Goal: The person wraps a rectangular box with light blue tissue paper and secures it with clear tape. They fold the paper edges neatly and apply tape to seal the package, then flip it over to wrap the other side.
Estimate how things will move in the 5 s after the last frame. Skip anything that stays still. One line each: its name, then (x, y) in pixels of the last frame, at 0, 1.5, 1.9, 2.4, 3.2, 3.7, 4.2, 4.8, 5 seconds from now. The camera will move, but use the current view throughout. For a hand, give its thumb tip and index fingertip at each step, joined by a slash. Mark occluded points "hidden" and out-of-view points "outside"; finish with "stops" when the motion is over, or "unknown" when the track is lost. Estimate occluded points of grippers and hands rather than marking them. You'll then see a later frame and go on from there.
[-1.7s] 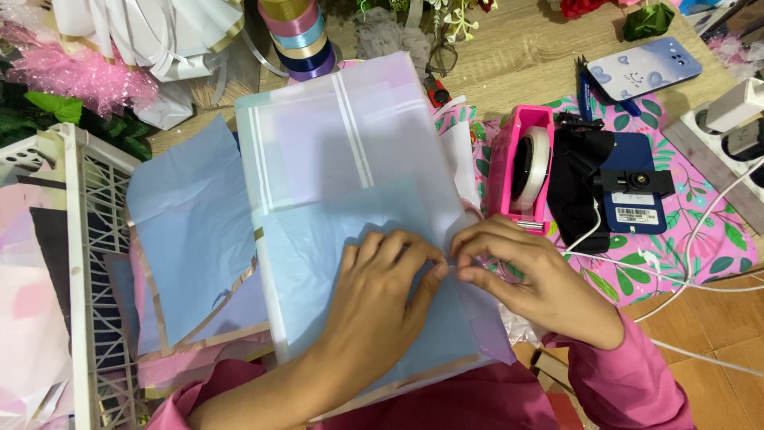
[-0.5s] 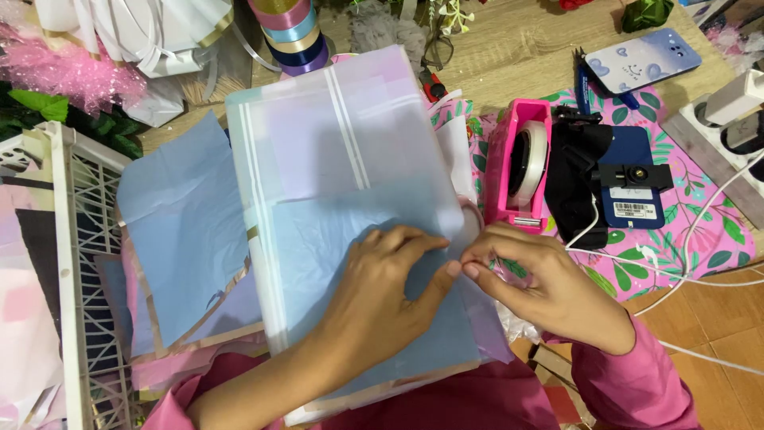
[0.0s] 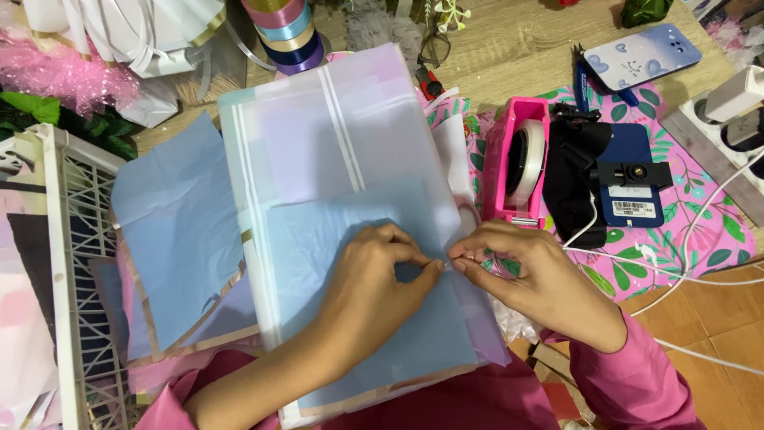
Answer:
piece of clear tape: hidden hidden (527, 236) (515, 239) (515, 247) (529, 285) (434, 215) (419, 200) (417, 200)
left hand: (439, 264)/(436, 267) (492, 235)/(480, 223) (489, 232)/(485, 228) (516, 233)/(491, 229) (501, 240)/(483, 226) (531, 279)/(526, 279) (421, 215)/(425, 216) (403, 198)/(408, 194) (403, 201)/(406, 197)
right hand: (455, 268)/(448, 259) (517, 212)/(515, 218) (532, 230)/(530, 247) (515, 243)/(518, 262) (523, 257)/(522, 271) (535, 277)/(538, 305) (450, 218)/(448, 226) (433, 197)/(440, 206) (430, 196)/(444, 204)

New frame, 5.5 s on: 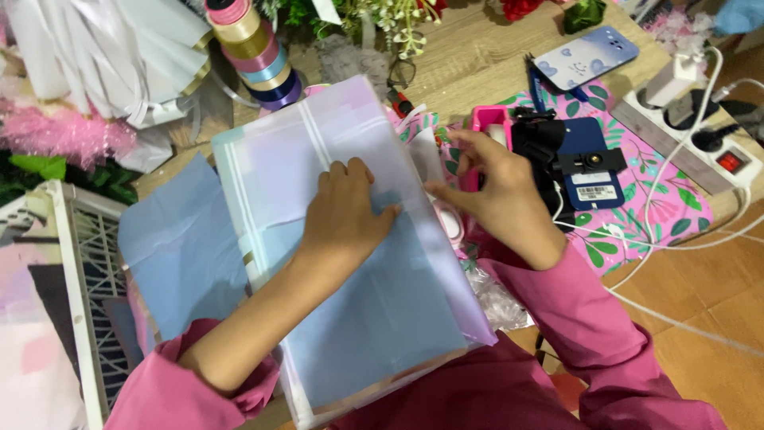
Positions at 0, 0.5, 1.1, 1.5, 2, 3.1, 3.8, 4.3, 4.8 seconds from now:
pink tape dispenser: (489, 131) (492, 162) (498, 162) (497, 167) (496, 170) (501, 166) (492, 171) stops
piece of clear tape: hidden hidden hidden (493, 233) (493, 234) (580, 263) (392, 298) (301, 291) (286, 293)
left hand: (392, 210)/(366, 186) (479, 235)/(466, 225) (469, 225)/(464, 228) (468, 227)/(467, 232) (470, 227)/(464, 235) (507, 230)/(494, 187) (376, 292)/(386, 300) (286, 296)/(296, 282) (275, 302)/(270, 276)
right hand: (433, 192)/(444, 138) (496, 204)/(498, 206) (505, 206)/(501, 219) (495, 241)/(494, 257) (493, 235)/(494, 253) (588, 274)/(569, 287) (401, 308)/(398, 305) (308, 289)/(325, 292) (294, 287)/(310, 290)

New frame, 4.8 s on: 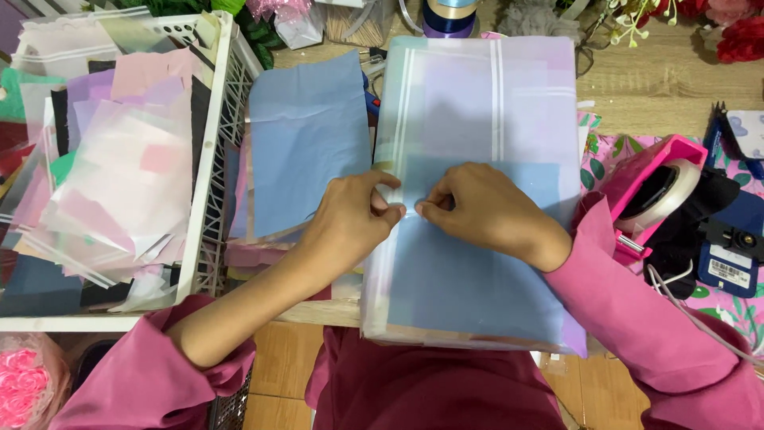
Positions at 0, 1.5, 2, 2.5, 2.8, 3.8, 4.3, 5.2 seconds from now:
piece of clear tape: hidden hidden hidden (649, 227) (649, 236) (621, 256) (641, 254) (529, 310)
left hand: (399, 213)/(400, 188) (480, 224)/(479, 233) (599, 247)/(593, 238) (589, 255)/(586, 238) (588, 238)/(583, 237) (598, 255)/(586, 241) (593, 240)/(597, 237) (520, 300)/(538, 303)
right hand: (426, 208)/(432, 219) (642, 266)/(651, 256) (639, 242)/(640, 241) (653, 233)/(639, 235) (649, 240)/(634, 248) (615, 255)/(609, 280) (641, 261)/(623, 274) (528, 316)/(525, 301)

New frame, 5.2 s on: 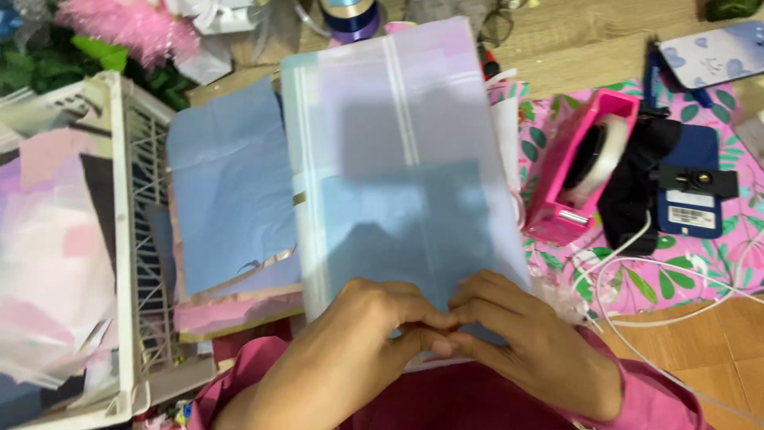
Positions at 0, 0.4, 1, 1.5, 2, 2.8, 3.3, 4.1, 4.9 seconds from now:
piece of clear tape: (450, 338) (407, 348) (320, 332) (310, 295) (309, 291) (314, 293) (313, 293) (316, 284) hidden
left hand: (437, 331)/(457, 329) (358, 350)/(382, 340) (310, 333)/(313, 320) (301, 297)/(303, 295) (301, 294)/(301, 296) (303, 293)/(297, 279) (304, 295)/(309, 293) (307, 291)/(314, 268) (374, 293)/(379, 260)
right hand: (451, 343)/(449, 326) (442, 380)/(432, 323) (338, 335)/(334, 327) (328, 301)/(323, 292) (329, 299)/(320, 288) (335, 296)/(327, 290) (330, 297)/(324, 285) (333, 296)/(332, 284) (418, 299)/(411, 272)

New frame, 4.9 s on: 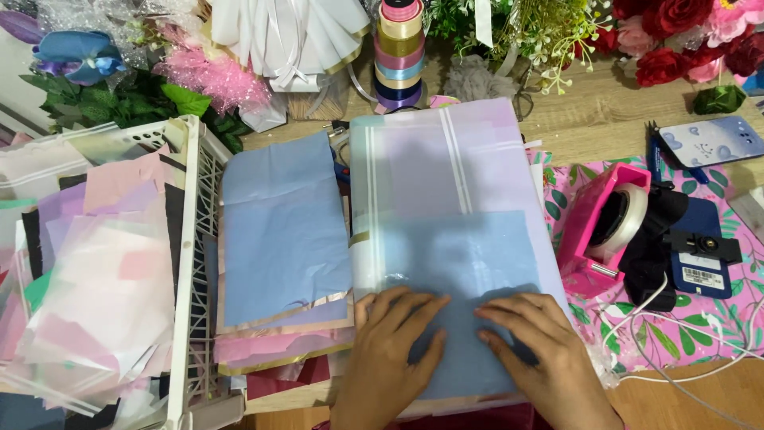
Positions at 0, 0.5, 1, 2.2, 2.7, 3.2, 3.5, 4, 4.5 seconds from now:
piece of clear tape: hidden hidden hidden hidden (609, 257) (606, 282) (588, 291) (588, 283) (582, 290)
left hand: (443, 330)/(448, 298) (458, 332)/(454, 297) (457, 332)/(454, 298) (581, 270)/(583, 265) (563, 278)/(560, 262) (556, 259)/(562, 266) (558, 264)/(562, 265) (569, 262)/(566, 267) (560, 261)/(563, 267)

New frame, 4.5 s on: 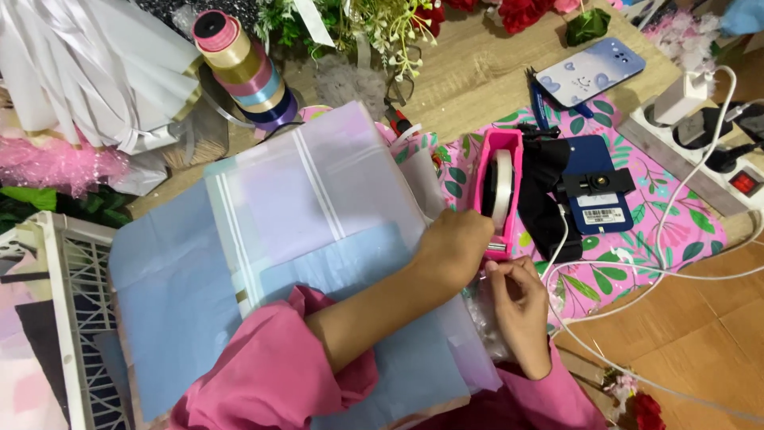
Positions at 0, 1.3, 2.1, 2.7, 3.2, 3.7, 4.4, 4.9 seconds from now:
pink tape dispenser: (498, 192) (484, 199) stops
piece of clear tape: (485, 274) (344, 267) (320, 244) (328, 257) (327, 252) (327, 249) (336, 247) (335, 251)
left hand: (463, 246)/(468, 251) (332, 265)/(342, 257) (301, 238)/(307, 234) (324, 245)/(328, 242) (324, 240)/(330, 239) (315, 230)/(323, 229) (324, 238)/(326, 237) (334, 240)/(331, 237)
right hand: (491, 264)/(484, 279) (344, 284)/(353, 283) (326, 257)/(331, 247) (331, 278)/(322, 240) (340, 269)/(324, 268) (342, 270)/(328, 268) (356, 262)/(343, 257) (348, 269)/(330, 268)

